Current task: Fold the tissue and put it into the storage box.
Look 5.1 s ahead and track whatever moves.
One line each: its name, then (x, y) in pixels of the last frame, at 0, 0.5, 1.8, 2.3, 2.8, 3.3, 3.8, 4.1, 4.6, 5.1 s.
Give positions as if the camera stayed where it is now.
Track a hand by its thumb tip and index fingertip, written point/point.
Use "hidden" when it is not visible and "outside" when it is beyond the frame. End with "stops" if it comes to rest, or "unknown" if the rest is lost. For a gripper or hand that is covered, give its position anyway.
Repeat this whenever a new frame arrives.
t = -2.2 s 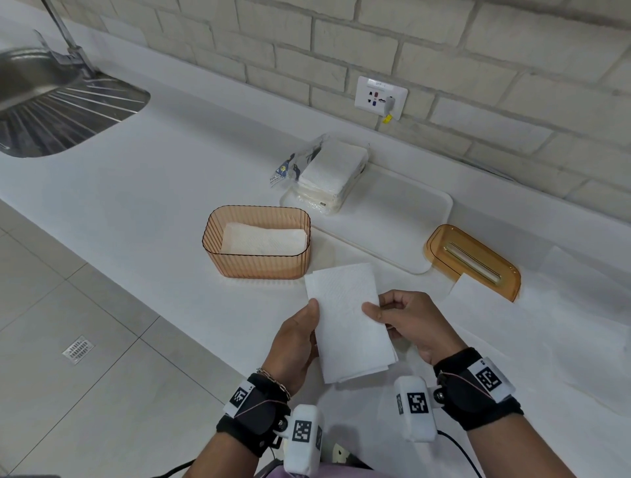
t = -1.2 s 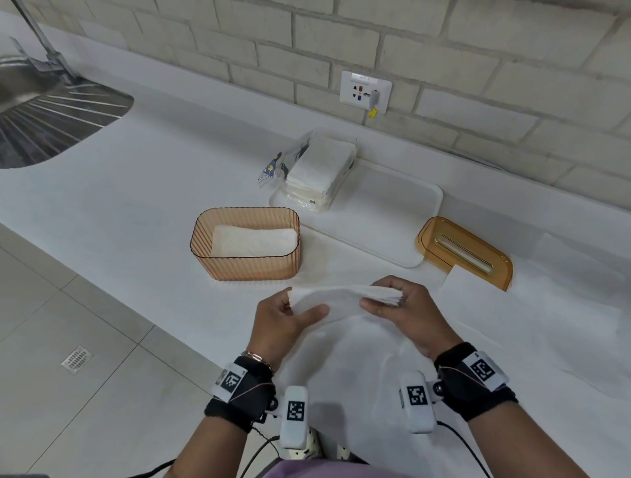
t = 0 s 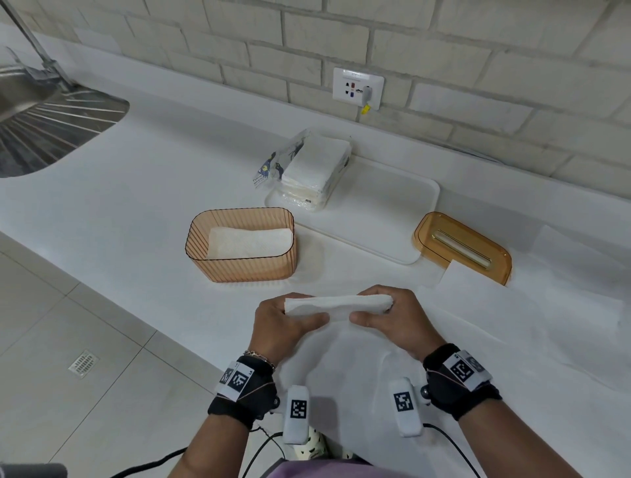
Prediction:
white folded tissue stack: (338, 305) (280, 237) (300, 267) stops
white folded tissue stack: hidden hidden hidden hidden hidden (403, 364) (401, 329) (408, 314) (379, 312) (324, 368)
left hand: (329, 318)/(317, 305) (239, 237)/(243, 232) (269, 277)/(285, 272) (356, 301)/(329, 293) (362, 280)/(348, 252) (407, 388)/(370, 352) (383, 325)/(367, 315) (380, 282)/(378, 285) (371, 286)/(369, 282) (326, 346)/(326, 335)
right hand: (353, 317)/(357, 303) (359, 302)/(362, 283) (381, 358)/(388, 287) (432, 373)/(416, 307) (424, 376)/(404, 340) (434, 373)/(424, 349) (453, 331)/(458, 315) (443, 291)/(445, 284) (385, 249)/(390, 240) (356, 330)/(378, 289)

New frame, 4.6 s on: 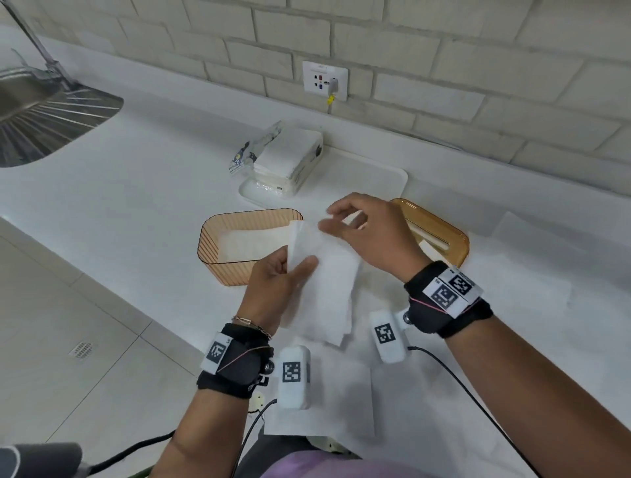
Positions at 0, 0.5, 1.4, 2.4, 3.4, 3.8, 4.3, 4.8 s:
white folded tissue stack: (321, 283) (262, 330) (314, 302) (330, 312) (294, 308) (273, 308) (328, 299) (362, 255)
left hand: (313, 258)/(314, 256) (256, 305)/(271, 303) (297, 278)/(317, 282) (304, 275)/(318, 276) (308, 261)/(314, 270) (277, 285)/(309, 297) (306, 272)/(316, 271) (333, 231)/(348, 219)
right hand: (323, 222)/(332, 216) (312, 306)/(338, 270) (326, 291)/(328, 252) (350, 288)/(354, 276) (367, 323)/(339, 274) (366, 320)/(353, 297) (383, 206)/(391, 201) (376, 206)/(379, 200)

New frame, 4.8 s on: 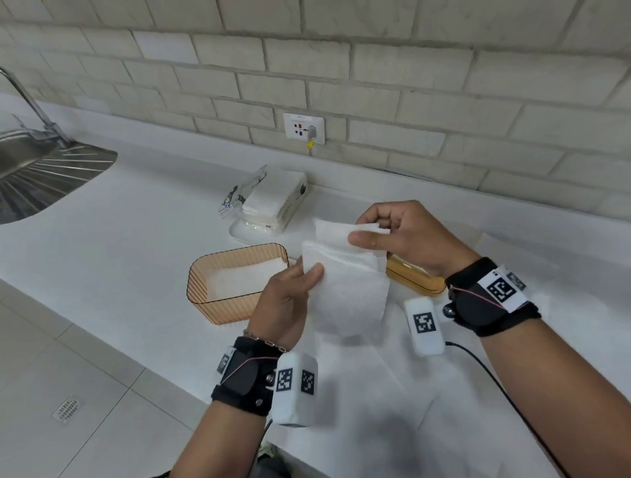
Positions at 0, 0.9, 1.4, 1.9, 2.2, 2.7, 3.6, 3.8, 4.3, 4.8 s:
white folded tissue stack: (346, 286) (353, 291) (351, 317) (350, 312) (348, 314) (352, 309) (231, 254) (233, 261) (238, 273) (247, 278)
left hand: (317, 266)/(331, 253) (336, 311)/(329, 301) (342, 340)/(331, 319) (332, 328)/(328, 307) (330, 334)/(325, 309) (329, 324)/(330, 310) (202, 264)/(212, 266) (205, 269)/(216, 272) (209, 273)/(214, 274) (217, 279)/(204, 267)
right hand: (354, 239)/(357, 234) (378, 304)/(379, 290) (367, 344)/(363, 317) (364, 335)/(364, 317) (366, 339)/(371, 316) (362, 333)/(369, 313) (335, 348)/(327, 305) (334, 355)/(330, 301) (336, 352)/(341, 320) (336, 353)/(340, 307)

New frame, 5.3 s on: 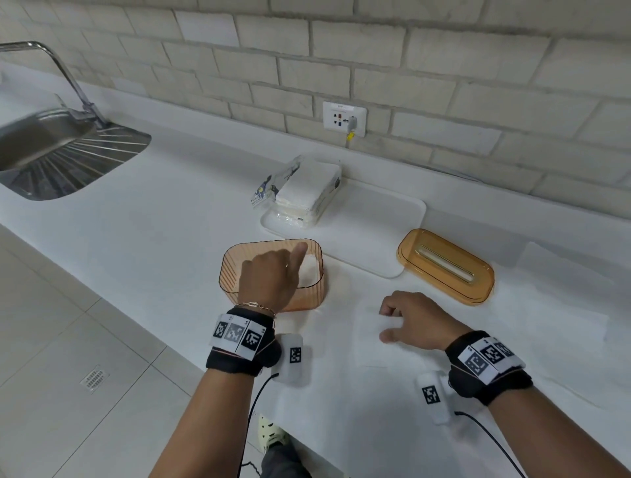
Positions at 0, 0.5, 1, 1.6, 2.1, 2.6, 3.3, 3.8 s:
white folded tissue stack: (377, 338) (407, 292) (346, 339) (321, 354) (414, 353) (399, 328) (466, 339) (434, 330)
left hand: (305, 244)/(289, 278) (389, 291)/(374, 307) (335, 312)/(333, 313) (309, 319)/(309, 333) (363, 302)/(389, 313) (372, 301)/(379, 316) (451, 324)/(432, 317) (422, 315)/(410, 308)
right hand: (379, 338)/(381, 320) (405, 282)/(406, 273) (404, 367)/(376, 300) (400, 357)/(403, 338) (400, 339)/(400, 304) (452, 346)/(437, 321) (478, 329)/(487, 285) (498, 414)/(491, 347)

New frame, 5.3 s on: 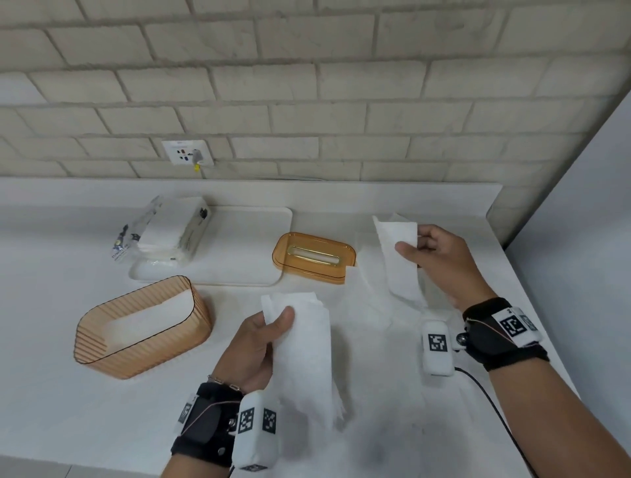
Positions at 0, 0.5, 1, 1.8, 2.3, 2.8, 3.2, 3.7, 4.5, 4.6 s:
white folded tissue stack: (303, 355) (316, 309) (285, 295) (273, 317) (270, 318) (271, 318) (275, 319) (277, 318) (265, 313) (262, 314)
left hand: (298, 306)/(309, 311) (296, 269)/(308, 271) (266, 309)/(254, 295) (257, 345)/(257, 328) (256, 336)/(250, 324) (261, 333)/(243, 325) (249, 343)/(245, 323) (245, 343)/(241, 310) (262, 304)/(264, 299) (264, 306)/(268, 299)
right hand: (399, 246)/(402, 233) (322, 287)/(313, 278) (304, 303)/(305, 289) (276, 333)/(284, 309) (285, 322)/(287, 309) (291, 319)/(290, 309) (292, 322)/(289, 311) (289, 320)/(287, 306) (279, 302)/(304, 265) (261, 306)/(271, 276)

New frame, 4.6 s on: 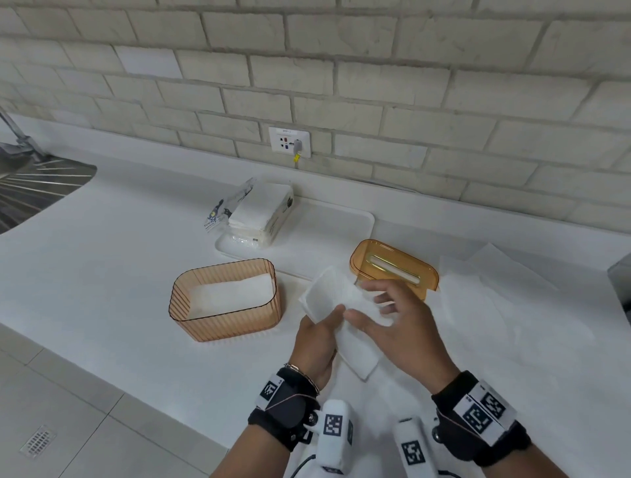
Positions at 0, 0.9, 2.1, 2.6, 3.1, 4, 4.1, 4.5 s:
white folded tissue stack: (343, 320) (358, 370) (361, 378) (367, 358) (366, 350) (359, 352) (360, 354) (361, 327)
left hand: (343, 311)/(347, 304) (366, 340)/(371, 330) (345, 313)/(364, 322) (345, 304)/(364, 316) (338, 300)/(362, 308) (356, 308)/(344, 304) (360, 311)/(350, 304) (338, 335)/(323, 320)
right hand: (349, 314)/(362, 285) (348, 319)/(347, 310) (352, 323)/(353, 315) (357, 319)/(356, 309) (349, 304)/(353, 302) (350, 299)/(342, 303) (345, 300)/(343, 301) (374, 325)/(379, 318)

